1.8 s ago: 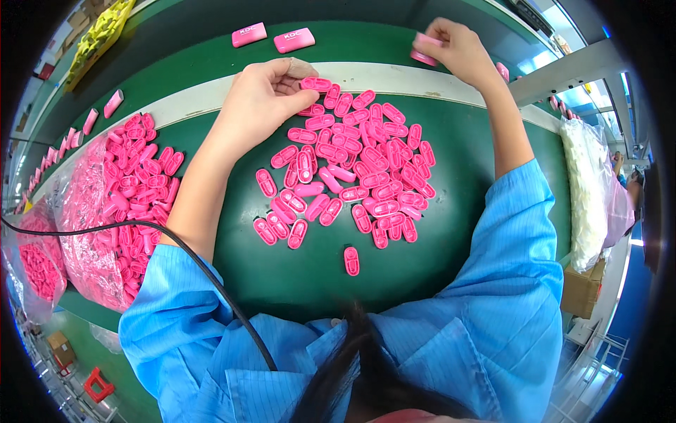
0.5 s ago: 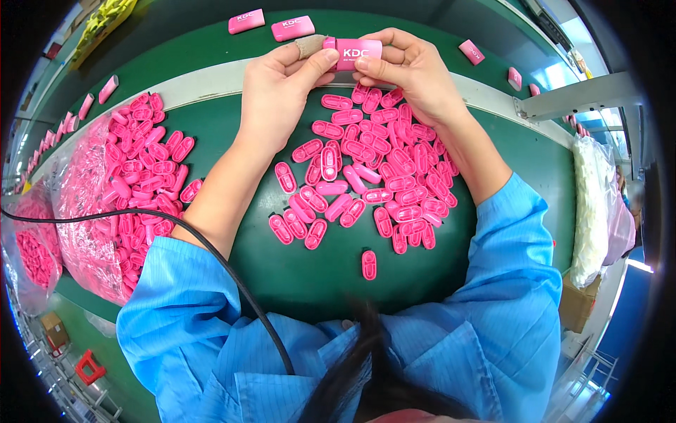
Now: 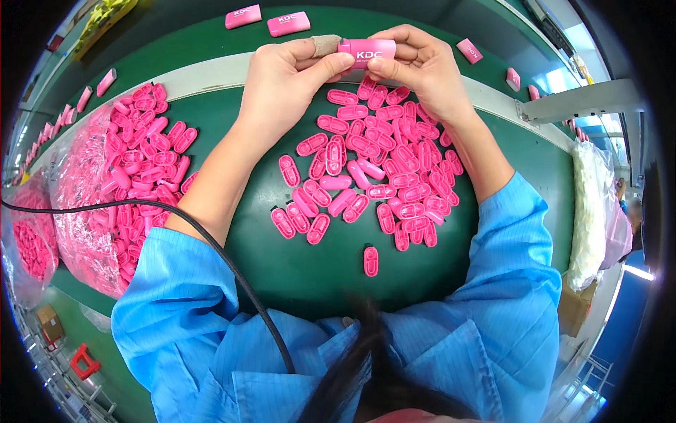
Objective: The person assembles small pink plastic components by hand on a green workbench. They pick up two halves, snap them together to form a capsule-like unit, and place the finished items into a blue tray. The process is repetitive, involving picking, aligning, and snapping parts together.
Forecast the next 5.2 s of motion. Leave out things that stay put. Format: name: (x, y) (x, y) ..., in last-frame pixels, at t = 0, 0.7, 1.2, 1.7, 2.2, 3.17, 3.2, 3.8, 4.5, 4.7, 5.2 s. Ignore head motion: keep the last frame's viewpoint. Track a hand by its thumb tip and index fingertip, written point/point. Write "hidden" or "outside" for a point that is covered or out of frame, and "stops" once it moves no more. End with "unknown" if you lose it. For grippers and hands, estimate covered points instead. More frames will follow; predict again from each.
pink KDC shell: (367, 53) (344, 27) (309, 19) stops
pink KDC shell: (469, 51) (469, 51) (447, 42) (366, 57) (370, 58) (371, 59) (371, 60) (351, 24) stops
pink KDC shell: (512, 78) (512, 78) (512, 78) (512, 78) (512, 78) (512, 78) (512, 78) (512, 78) (407, 42) (382, 51) (380, 57)
pink oval end cap: hidden hidden hidden (332, 60) (342, 66) (347, 58) (347, 58) hidden hidden hidden hidden
pink oval end cap: hidden hidden hidden hidden hidden hidden hidden hidden (348, 64) (356, 69) (350, 50)
left hand: (349, 58)/(341, 44) (331, 62)/(318, 31) (341, 92)/(349, 76) (324, 61)/(329, 41) (339, 64)/(342, 38) (351, 68)/(347, 44) (350, 69)/(346, 45) (342, 64)/(351, 42) (346, 73)/(352, 55) (359, 70)/(361, 60) (355, 61)/(349, 46)
right hand: (375, 62)/(372, 42) (351, 37)/(349, 23) (443, 37)/(447, 21) (367, 63)/(361, 51) (366, 68)/(370, 46) (377, 64)/(371, 47) (376, 65)/(371, 48) (360, 19)/(360, 17) (404, 48)/(399, 27) (374, 61)/(372, 35) (378, 64)/(374, 48)

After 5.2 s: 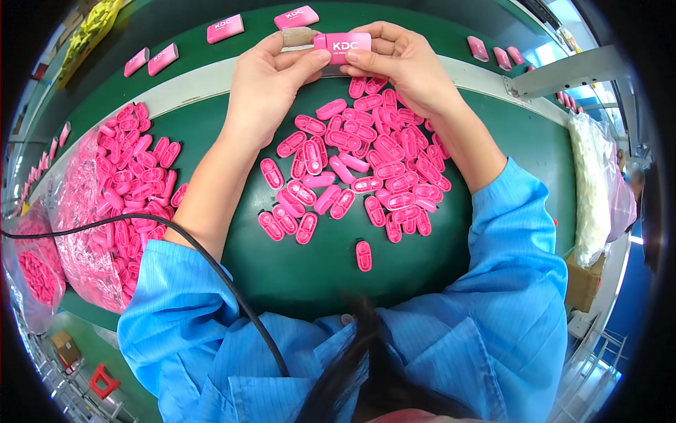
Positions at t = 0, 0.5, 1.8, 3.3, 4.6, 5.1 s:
pink KDC shell: (349, 48) (342, 50) (254, 27) stops
pink KDC shell: (477, 49) (477, 49) (356, 39) (338, 17) (270, 24) (270, 24)
pink KDC shell: (502, 58) (502, 58) (502, 58) (502, 58) (363, 52) (353, 49)
left hand: (327, 55)/(320, 41) (319, 67)/(317, 39) (331, 52)/(328, 35) (351, 61)/(375, 51) (334, 52)/(329, 34) (327, 58)/(325, 37)
right hand: (351, 55)/(347, 39) (351, 59)/(352, 36) (362, 46)/(357, 29) (349, 12)/(347, 10) (360, 56)/(353, 42) (359, 58)/(357, 36)

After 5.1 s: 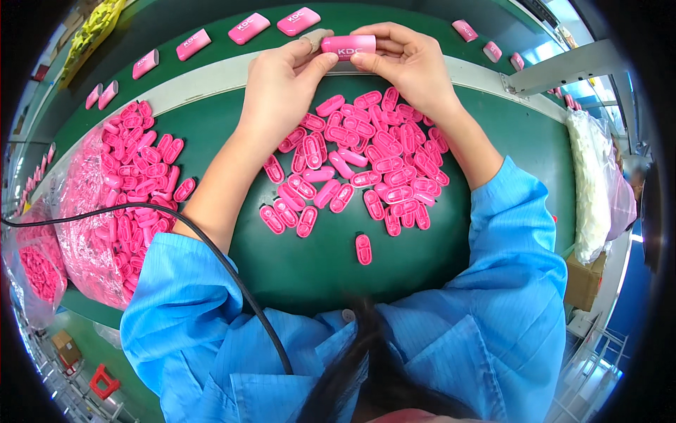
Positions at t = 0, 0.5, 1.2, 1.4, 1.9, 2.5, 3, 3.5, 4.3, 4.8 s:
pink KDC shell: (349, 47) (346, 22) (327, 18) stops
pink KDC shell: (465, 30) (465, 30) (405, 21) (365, 38) (353, 48) (356, 48) (349, 46) (330, 17) stops
pink KDC shell: (492, 51) (492, 51) (492, 51) (492, 51) (492, 51) (492, 51) (492, 51) (492, 51) (348, 48) (349, 48)
pink oval end cap: hidden hidden (338, 60) (329, 47) (326, 40) (331, 47) hidden hidden hidden hidden
pink oval end cap: hidden hidden hidden hidden hidden hidden hidden (328, 98) (319, 45) (317, 37)
left hand: (326, 57)/(324, 36) (331, 65)/(341, 45) (339, 66)/(341, 48) (328, 50)/(328, 37) (328, 49)/(322, 34) (331, 55)/(329, 39) (330, 63)/(326, 33) (330, 102)/(325, 82) (324, 52)/(321, 44) (322, 48)/(320, 37)
right hand: (357, 57)/(355, 36) (353, 24)/(352, 13) (398, 24)/(399, 19) (364, 45)/(357, 32) (357, 52)/(351, 37) (364, 56)/(359, 36) (356, 58)/(359, 35) (378, 5)/outside (356, 51)/(348, 41) (358, 48)/(353, 37)

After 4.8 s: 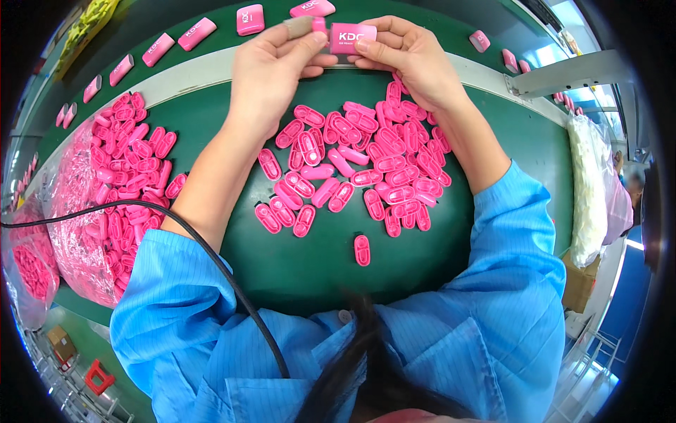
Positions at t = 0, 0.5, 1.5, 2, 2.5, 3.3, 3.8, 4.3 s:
pink KDC shell: (353, 39) (351, 35) (359, 5) stops
pink KDC shell: (480, 40) (480, 40) (438, 22) (422, 17) (351, 41) (344, 40) (358, 14) (311, 8)
pink KDC shell: (510, 60) (510, 60) (510, 60) (510, 60) (510, 60) (510, 60) (510, 60) (465, 38)
pink oval end cap: hidden hidden (325, 102) (332, 56) (317, 32) (316, 39) hidden hidden
pink oval end cap: hidden hidden hidden hidden hidden hidden (311, 91) (318, 59)
left hand: (324, 38)/(322, 28) (326, 43)/(320, 28) (318, 104)/(327, 87) (337, 64)/(331, 48) (324, 43)/(316, 30) (320, 55)/(314, 30) (314, 49)/(305, 22) (323, 70)/(314, 52)
right hand: (362, 40)/(357, 29) (364, 46)/(361, 27) (425, 1)/outside (424, 13)/(429, 8) (355, 43)/(347, 34) (351, 51)/(347, 29) (362, 21)/(363, 13) (461, 32)/(472, 25)

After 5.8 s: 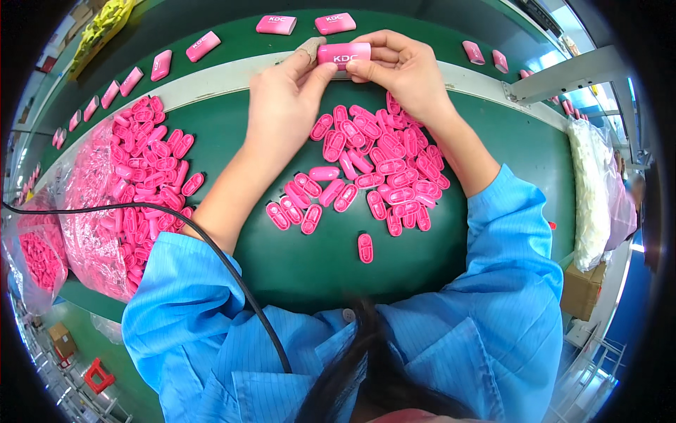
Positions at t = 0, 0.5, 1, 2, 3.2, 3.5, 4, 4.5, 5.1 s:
pink KDC shell: (344, 55) (351, 26) (269, 24) stops
pink KDC shell: (473, 52) (473, 52) (458, 45) (357, 58) (350, 62) (360, 31) (318, 27) stops
pink KDC shell: (500, 60) (500, 60) (500, 60) (500, 60) (500, 60) (500, 60) (460, 40) (362, 59) (358, 59)
pink oval end cap: hidden hidden (315, 114) (330, 55) (330, 59) hidden hidden hidden hidden
pink oval end cap: hidden hidden hidden (343, 100) (343, 100) (343, 100) (342, 91) (329, 54) (336, 58)
left hand: (331, 66)/(320, 43) (306, 64)/(296, 17) (319, 120)/(318, 102) (334, 64)/(328, 47) (335, 74)/(327, 41) (329, 65)/(319, 27) (348, 90)/(352, 75) (332, 62)/(329, 43) (342, 69)/(336, 43)
right hand: (353, 62)/(351, 43) (357, 31)/(358, 21) (454, 33)/(465, 25) (359, 64)/(353, 47) (359, 67)/(356, 45) (369, 38)/(369, 27) (452, 36)/(462, 32) (365, 62)/(357, 50) (367, 70)/(365, 48)

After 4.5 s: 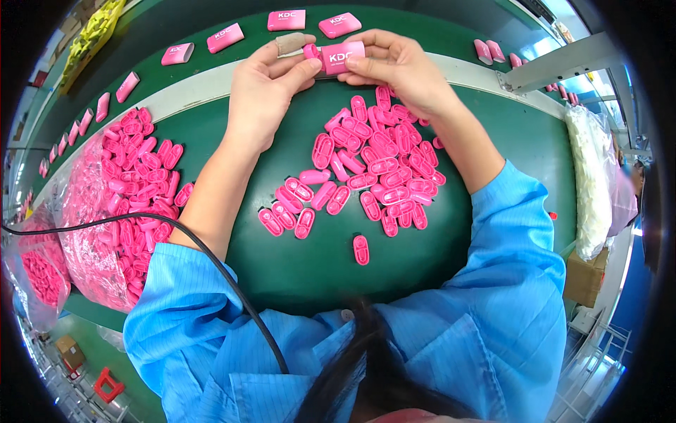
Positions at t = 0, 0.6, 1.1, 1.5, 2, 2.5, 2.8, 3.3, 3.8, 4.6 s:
pink KDC shell: (343, 57) (333, 58) (333, 66) (349, 21) (371, 15) stops
pink KDC shell: (483, 51) (483, 51) (483, 51) (483, 51) (483, 51) (483, 51) (453, 39) (412, 28) (344, 35) (303, 54)
pink oval end cap: hidden hidden hidden hidden hidden hidden (325, 67) (306, 80) (301, 44) (314, 53)
pile of pink end caps: (368, 165) (368, 165) (368, 165) (368, 165) (372, 156) (378, 144) stops
left hand: (316, 62)/(312, 42) (326, 68)/(319, 42) (330, 76)/(320, 49) (326, 86)/(294, 36) (353, 202)/(334, 131) (339, 73)/(332, 61) (332, 68)/(329, 58) (303, 83)/(303, 69) (300, 43)/(303, 39) (319, 61)/(311, 39)
right hand: (350, 59)/(341, 47) (352, 67)/(349, 45) (355, 69)/(350, 47) (360, 21)/(358, 12) (385, 43)/(374, 35) (382, 46)/(372, 45) (439, 22)/(442, 14) (412, 22)/(421, 12) (349, 48)/(340, 38) (342, 61)/(341, 41)

